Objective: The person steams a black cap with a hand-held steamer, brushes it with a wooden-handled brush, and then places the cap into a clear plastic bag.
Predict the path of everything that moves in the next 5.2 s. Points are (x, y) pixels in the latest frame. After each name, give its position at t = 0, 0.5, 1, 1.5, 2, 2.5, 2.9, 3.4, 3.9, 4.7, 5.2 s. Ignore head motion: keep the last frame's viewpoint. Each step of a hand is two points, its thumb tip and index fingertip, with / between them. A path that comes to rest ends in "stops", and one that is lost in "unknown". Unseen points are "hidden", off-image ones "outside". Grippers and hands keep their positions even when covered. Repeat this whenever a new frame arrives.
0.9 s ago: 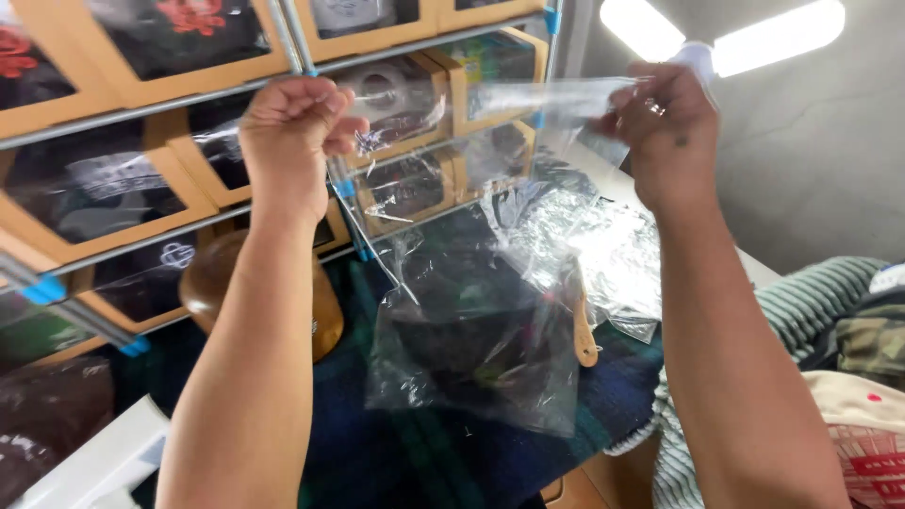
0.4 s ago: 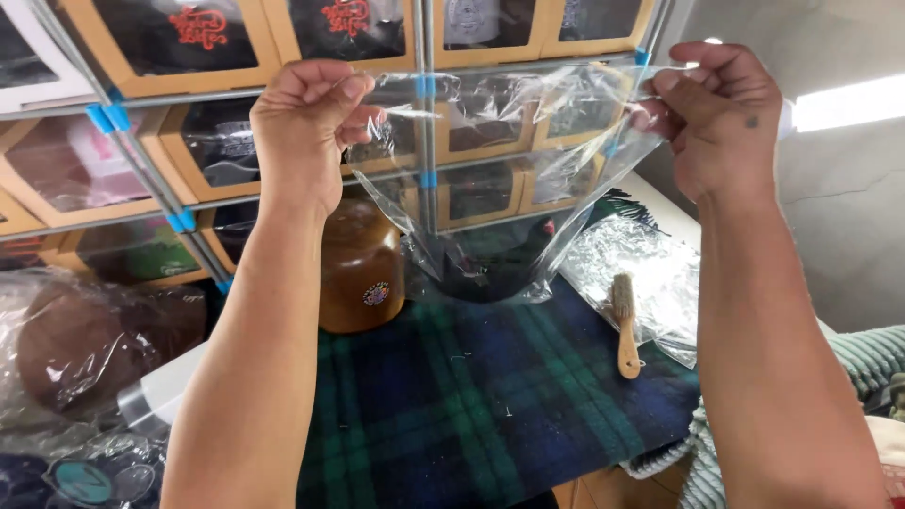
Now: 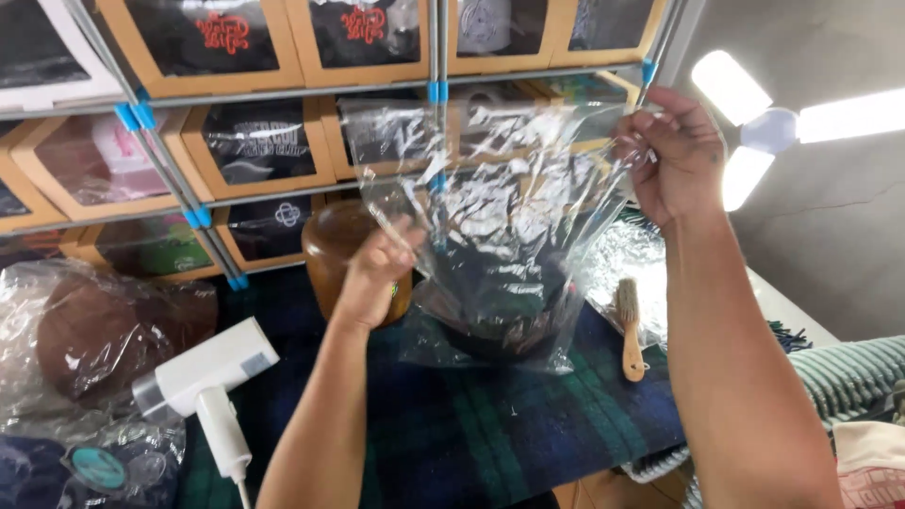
black cap in a clear plastic bag: (495, 269) (504, 278) (500, 336) (508, 373) (536, 453) (503, 331) (491, 345) (487, 337) (479, 368) (485, 380) (494, 380)
left hand: (411, 255)/(405, 217) (418, 260)/(433, 266) (402, 316)/(378, 277) (422, 405)/(425, 345) (410, 407)/(410, 345) (443, 305)/(436, 316) (412, 374)/(410, 370) (424, 365)/(429, 369) (411, 409)/(396, 387) (544, 420)/(540, 426) (526, 427)/(538, 418)
right hand: (638, 117)/(645, 100) (618, 244)/(606, 223) (601, 311)/(608, 283) (615, 397)/(592, 338) (653, 413)/(643, 384) (569, 314)/(569, 293) (564, 390)/(567, 365) (559, 381)/(563, 368) (576, 382)/(572, 374) (553, 324)/(539, 313) (573, 329)/(562, 319)

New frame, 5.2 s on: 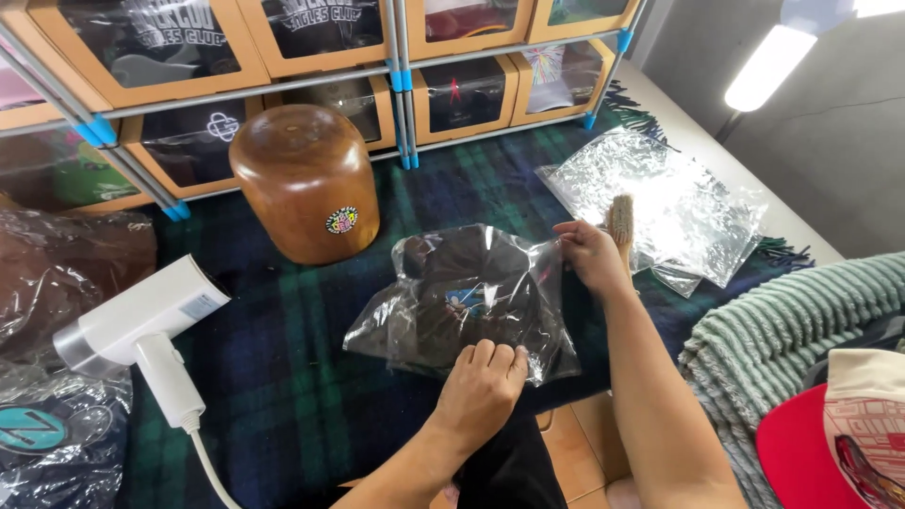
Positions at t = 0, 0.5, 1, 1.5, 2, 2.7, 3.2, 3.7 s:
black cap in a clear plastic bag: (474, 304) (481, 306) (470, 318) (462, 314) (468, 311) (458, 317) (480, 326) (491, 332)
left hand: (506, 354)/(519, 345) (534, 361)/(545, 353) (392, 348)/(388, 332) (402, 340)/(407, 361) (402, 346)/(400, 350) (382, 368)/(348, 343) (414, 370)/(403, 356) (455, 322)/(412, 271)
right hand: (562, 246)/(551, 236) (584, 247)/(580, 225) (392, 246)/(380, 251) (392, 262)/(391, 263) (398, 259)/(401, 256) (407, 215)/(410, 196) (566, 335)/(563, 309) (561, 304)/(561, 254)

